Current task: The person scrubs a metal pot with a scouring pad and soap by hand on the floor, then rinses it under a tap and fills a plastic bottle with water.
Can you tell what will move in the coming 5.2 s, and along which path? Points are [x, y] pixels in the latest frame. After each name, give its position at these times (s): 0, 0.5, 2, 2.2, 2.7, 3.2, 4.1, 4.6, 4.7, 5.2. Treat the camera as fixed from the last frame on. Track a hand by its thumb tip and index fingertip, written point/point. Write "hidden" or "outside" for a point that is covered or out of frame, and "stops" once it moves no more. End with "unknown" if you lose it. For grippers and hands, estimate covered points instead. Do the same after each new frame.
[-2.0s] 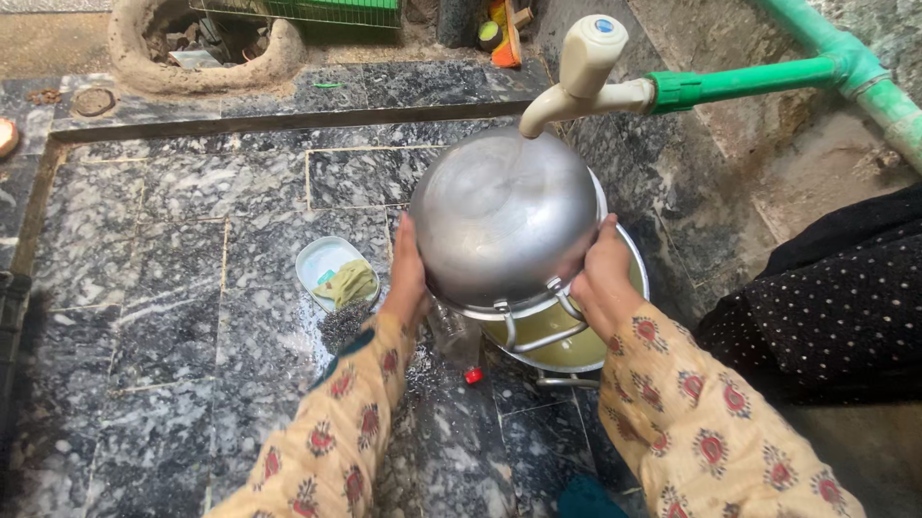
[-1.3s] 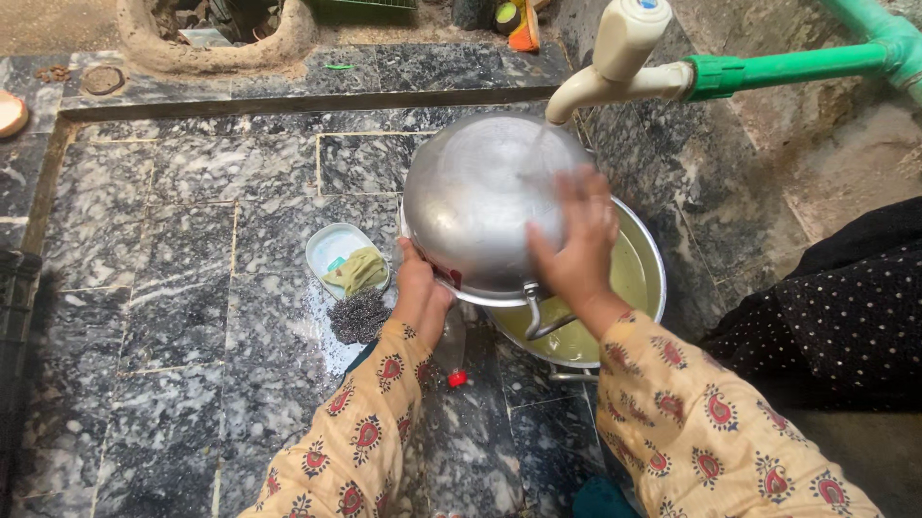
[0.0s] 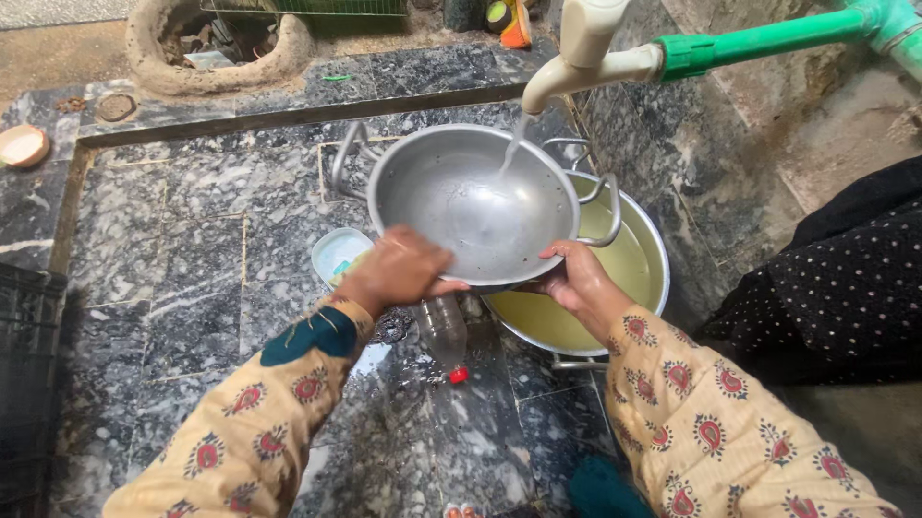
shallow two-handled metal pot: [474, 206] [486, 217] [523, 214] [520, 211] [482, 173] [488, 194] [483, 200] [479, 212] [478, 213] [457, 206]
left hand: [467, 287]/[435, 276] [422, 228]/[415, 209] [446, 248]/[448, 249] [437, 253]/[427, 218] [421, 204]/[402, 145] [429, 210]/[437, 153] [420, 215]/[404, 192] [386, 250]/[359, 215] [394, 259]/[372, 220] [386, 258]/[384, 243]
right hand: [545, 251]/[530, 243] [573, 264]/[556, 249] [606, 267]/[613, 247] [586, 272]/[593, 261] [491, 264]/[533, 229] [524, 219]/[538, 174] [552, 220]/[560, 174] [582, 214]/[591, 207] [577, 215]/[595, 201] [559, 207]/[577, 188]

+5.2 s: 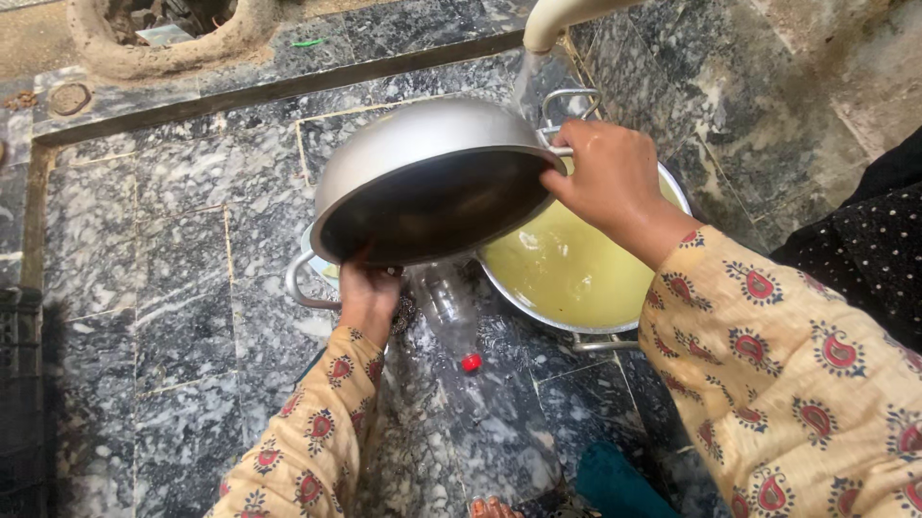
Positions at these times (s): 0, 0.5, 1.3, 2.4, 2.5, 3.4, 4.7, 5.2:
shallow two-handled metal pot: [436, 183] [478, 210] [549, 230] [526, 243] [524, 246] [497, 263] [386, 267] [362, 302]
left hand: [371, 245]/[369, 229] [343, 193]/[374, 194] [463, 199]/[434, 186] [460, 285]/[454, 270] [443, 268]/[452, 220] [424, 303]/[402, 256] [359, 355]/[276, 309] [325, 389]/[264, 307]
right hand: [542, 173]/[560, 150] [594, 196]/[610, 201] [659, 224]/[671, 217] [655, 254]/[648, 272] [651, 264]/[640, 283] [554, 293]/[516, 261] [509, 17]/outside [368, 186]/[360, 185]

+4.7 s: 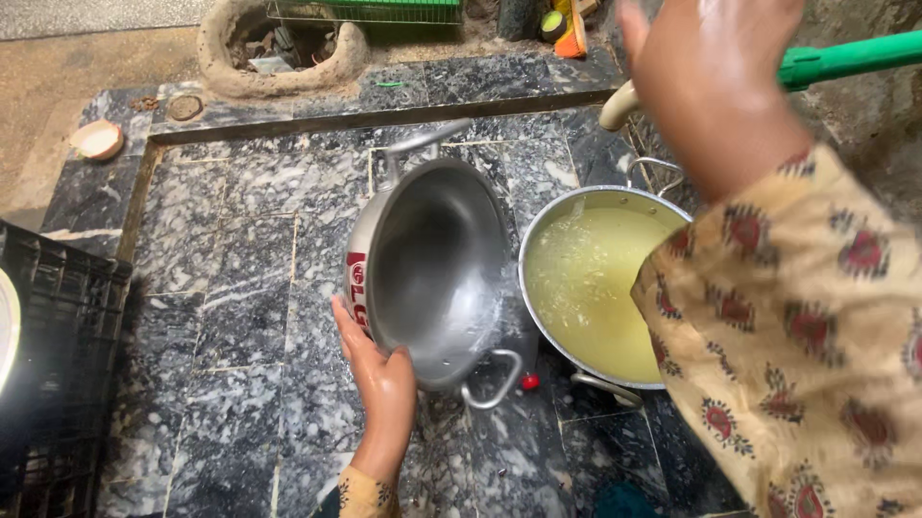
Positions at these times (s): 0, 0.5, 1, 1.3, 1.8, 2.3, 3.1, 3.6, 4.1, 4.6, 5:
shallow two-handled metal pot: [432, 273] [409, 301] [286, 367] [284, 372] [304, 366] [329, 366] [330, 373] [317, 371] [239, 344] [304, 381] [327, 379]
yellow-green scouring pad: [406, 275] [406, 275] [406, 275] [404, 282] [392, 262] [392, 269] [390, 280] [410, 271] [368, 254] [311, 404] [278, 326]
left hand: [396, 350]/[331, 296] [364, 375]/[327, 291] [232, 434]/[196, 374] [233, 442]/[199, 394] [247, 433]/[232, 402] [261, 429]/[258, 413] [241, 399]/[227, 382] [236, 414]/[224, 372] [191, 386]/[192, 330] [228, 436]/[188, 404] [243, 414]/[220, 376]
right hand: [579, 71]/[616, 51] [429, 199]/[422, 197] [400, 286]/[382, 286] [425, 282]/[414, 279] [403, 287]/[402, 281] [409, 287]/[405, 265] [422, 288]/[411, 281] [435, 276]/[433, 265] [393, 258]/[371, 257] [321, 434]/[327, 427] [298, 353]/[311, 325]

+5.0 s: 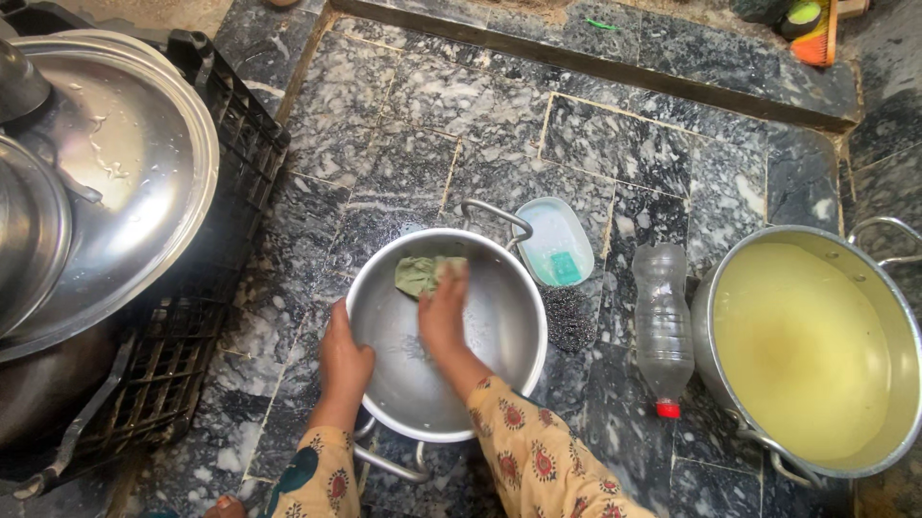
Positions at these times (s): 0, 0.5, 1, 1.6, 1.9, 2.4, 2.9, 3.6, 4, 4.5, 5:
shallow two-handled metal pot: [445, 334] [448, 337] [455, 379] [456, 367] [458, 371] [461, 371] [460, 370] [463, 376] [460, 382] [467, 403] [471, 380]
yellow-green scouring pad: [426, 275] [465, 278] [488, 317] [447, 305] [477, 405] [411, 455] [363, 395] [497, 472] [504, 447] [496, 337] [508, 339]
left hand: [358, 341]/[343, 295] [368, 336]/[353, 296] [369, 338]/[378, 301] [355, 352]/[374, 291] [363, 361]/[374, 295] [385, 341]/[385, 299] [360, 372]/[375, 380] [358, 409]/[350, 384] [347, 411]/[346, 389] [394, 422]/[380, 393] [429, 458]/[431, 430]
right hand: [418, 293]/[436, 265] [458, 315]/[468, 290] [472, 348]/[478, 326] [440, 364]/[444, 319] [463, 371]/[463, 360] [398, 455]/[401, 438] [362, 391]/[367, 370] [493, 469]/[501, 463] [463, 447]/[460, 422] [477, 374]/[480, 337] [501, 375]/[498, 347]

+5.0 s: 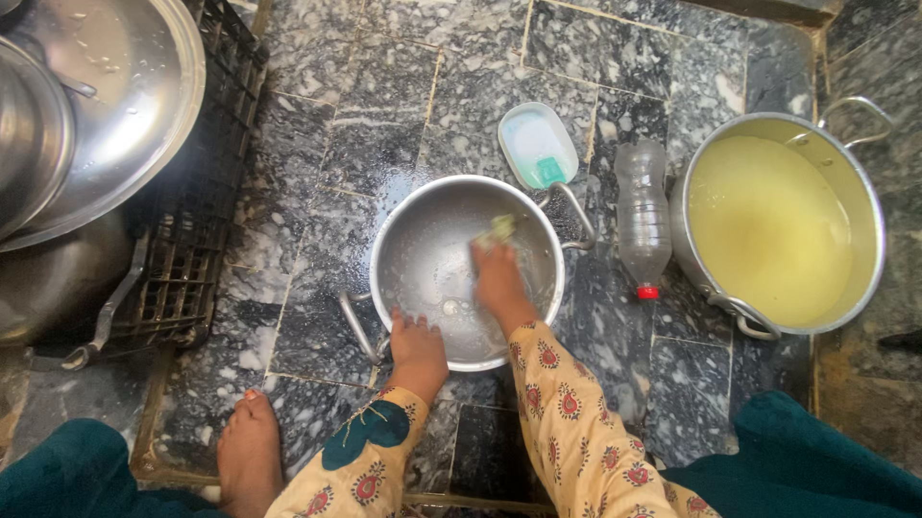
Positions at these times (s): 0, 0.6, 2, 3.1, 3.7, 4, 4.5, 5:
shallow two-handled metal pot: [467, 272] [458, 246] [388, 239] [429, 337] [429, 293] [446, 283] [443, 285] [445, 293]
yellow-green scouring pad: [498, 232] [572, 224] [437, 235] [537, 258] [470, 242] [337, 241] [479, 250] [385, 330]
left hand: [434, 342]/[433, 320] [478, 316]/[465, 316] [297, 236]/[333, 244] [334, 283]/[330, 265] [335, 267]/[335, 260] [324, 277]/[329, 241] [309, 246]/[331, 241] [303, 259]/[324, 277]
right hand: [494, 264]/[490, 238] [574, 222]/[565, 211] [436, 249]/[432, 195] [534, 258]/[534, 249] [468, 236]/[460, 226] [344, 255]/[347, 217] [456, 253]/[472, 242] [398, 326]/[395, 322]

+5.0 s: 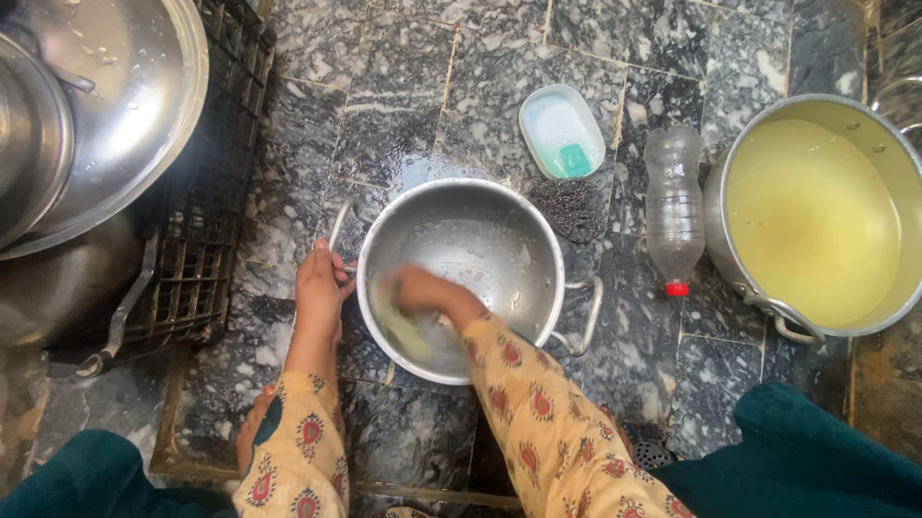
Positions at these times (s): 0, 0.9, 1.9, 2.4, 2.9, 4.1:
shallow two-handled metal pot: [461, 281] [459, 278] [443, 280] [461, 276] [466, 270] [431, 254]
yellow-green scouring pad: [399, 317] [425, 306] [478, 307] [513, 267] [501, 300] [574, 86]
left hand: [316, 245]/[338, 264] [332, 258]/[325, 225] [485, 378]/[485, 331] [472, 385]/[500, 332] [468, 377]/[487, 332] [384, 304]/[339, 292]
right hand: [413, 312]/[410, 308] [454, 329]/[442, 318] [460, 302]/[478, 295] [497, 289]/[510, 264] [489, 317]/[504, 305] [707, 71]/[687, 70]

